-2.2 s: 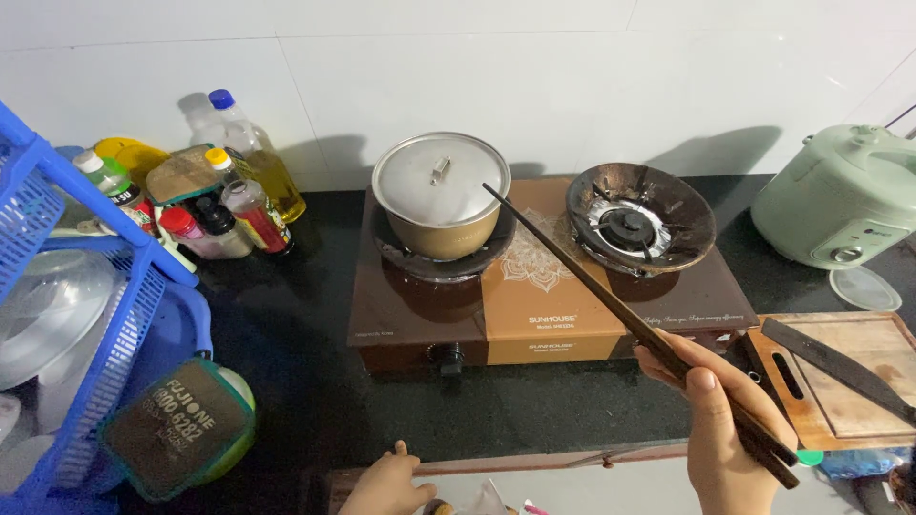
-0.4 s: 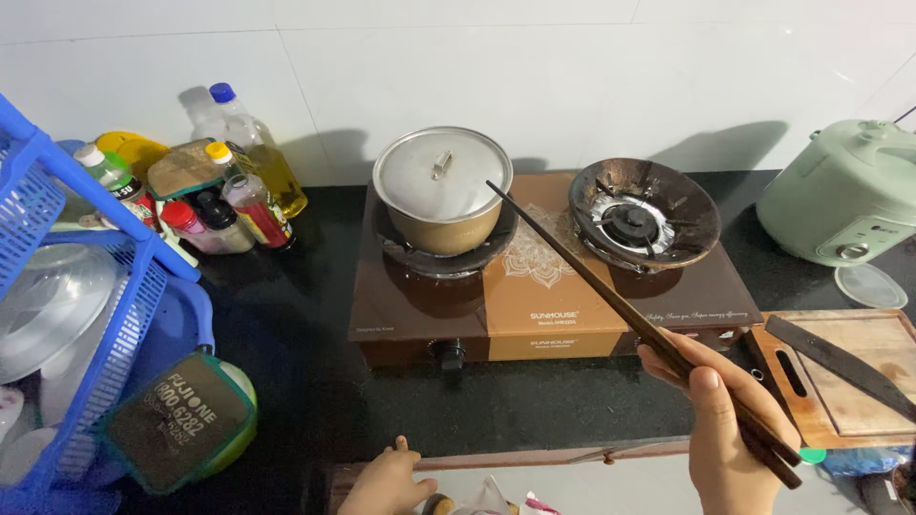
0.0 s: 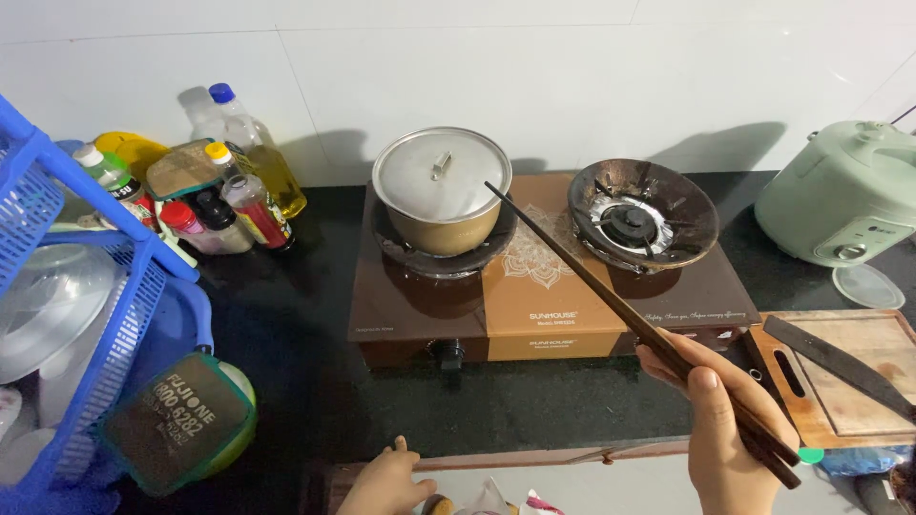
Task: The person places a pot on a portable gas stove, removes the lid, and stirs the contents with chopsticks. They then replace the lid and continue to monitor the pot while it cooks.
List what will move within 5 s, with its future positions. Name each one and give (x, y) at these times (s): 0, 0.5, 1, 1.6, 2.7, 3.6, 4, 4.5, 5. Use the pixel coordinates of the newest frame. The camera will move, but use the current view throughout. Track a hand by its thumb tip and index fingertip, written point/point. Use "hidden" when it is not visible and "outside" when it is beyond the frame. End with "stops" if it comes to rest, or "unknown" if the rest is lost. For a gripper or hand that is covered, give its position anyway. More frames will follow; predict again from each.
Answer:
pair of long dark wooden chopsticks: (643, 330) (642, 332) (639, 331) (610, 335) (645, 314) (644, 299) (651, 298) (588, 270) (511, 274)
brown pot holder with green trim and white lettering: (179, 422) (179, 422) (179, 422) (179, 422) (151, 429) (398, 171) (359, 168) (210, 237) (151, 352)
round silver pot lid: (442, 175) (442, 175) (442, 175) (442, 175) (442, 175) (442, 175) (374, 189) (180, 171) (164, 374)
left hand: (431, 489)/(406, 471) (430, 492)/(408, 468) (430, 490)/(407, 474) (430, 489)/(405, 477) (170, 434)/(139, 442) (373, 147)/(363, 146) (372, 160)/(365, 160) (171, 169)/(199, 157) (184, 343)/(163, 355)
right hand: (702, 364)/(683, 342) (702, 368)/(683, 345) (697, 364)/(681, 342) (654, 378)/(642, 355) (694, 340)/(673, 323) (701, 328)/(674, 312) (708, 325)/(681, 311) (645, 293)/(617, 275) (570, 300)/(544, 277)

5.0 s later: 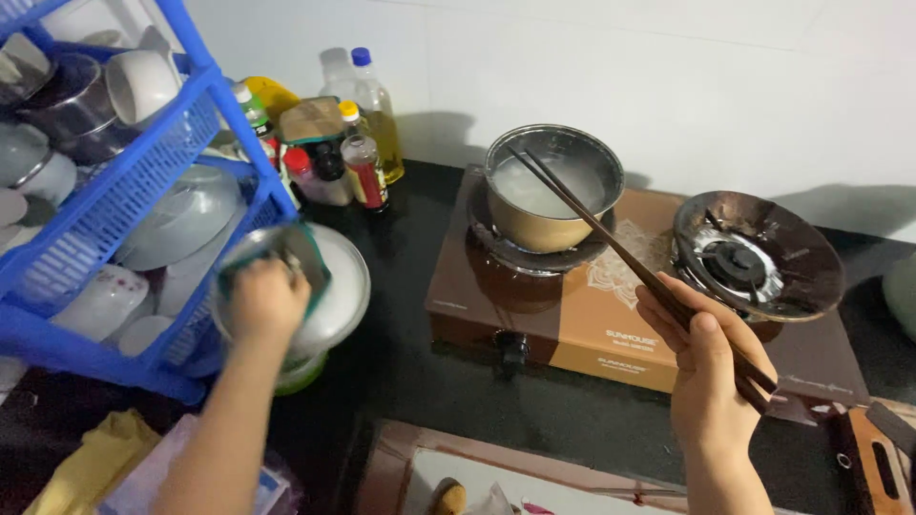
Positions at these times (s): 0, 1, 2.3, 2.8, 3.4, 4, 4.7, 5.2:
pair of long dark wooden chopsticks: (643, 275) (655, 273) (644, 328) (645, 331) (645, 327) (646, 323) (600, 329) (612, 340)
brown pot holder with green trim and white lettering: (275, 272) (321, 332) (320, 351) stops
round silver pot lid: (291, 292) (324, 341) (318, 357) stops
left hand: (300, 272)/(281, 278) (347, 342)/(327, 318) (416, 433)/(403, 414) (421, 439)/(404, 425) (422, 433)/(409, 431) (426, 442)/(411, 443) (379, 423)/(365, 420) (409, 442)/(393, 444)
right hand: (706, 311)/(675, 286) (715, 311)/(688, 286) (653, 386)/(648, 349) (655, 385)/(649, 350) (653, 382)/(651, 346) (660, 382)/(655, 343) (609, 387)/(604, 350) (623, 405)/(619, 363)

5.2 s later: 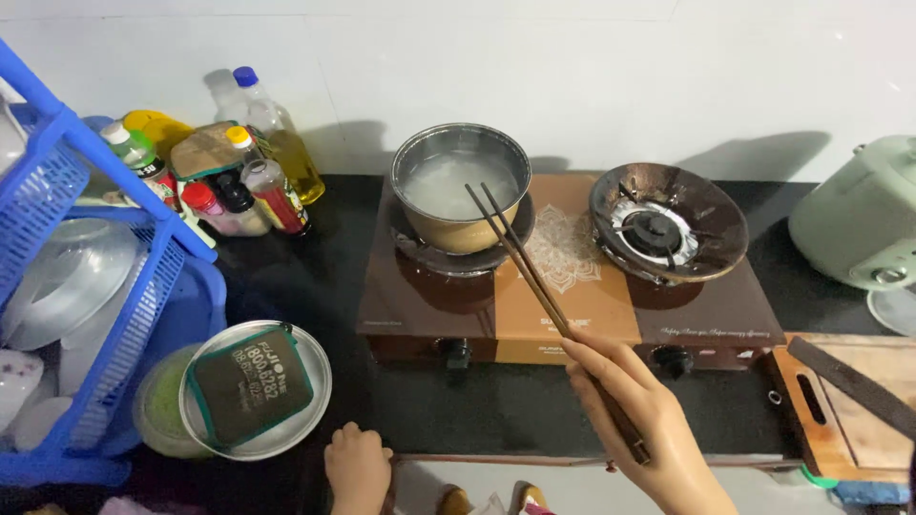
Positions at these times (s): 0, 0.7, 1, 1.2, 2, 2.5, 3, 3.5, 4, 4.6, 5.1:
pair of long dark wooden chopsticks: (560, 322) (576, 327) (573, 331) (573, 334) (580, 340) stops
left hand: (387, 452)/(370, 458) (400, 452)/(386, 456) (395, 449)/(382, 455) (394, 448)/(380, 454) (395, 454)/(382, 455) stops
right hand: (577, 386)/(568, 344) (590, 392)/(582, 352) (588, 396)/(580, 354) (590, 401)/(580, 356) (597, 409)/(587, 363) (597, 410)/(588, 363) (598, 409)/(591, 362) stops

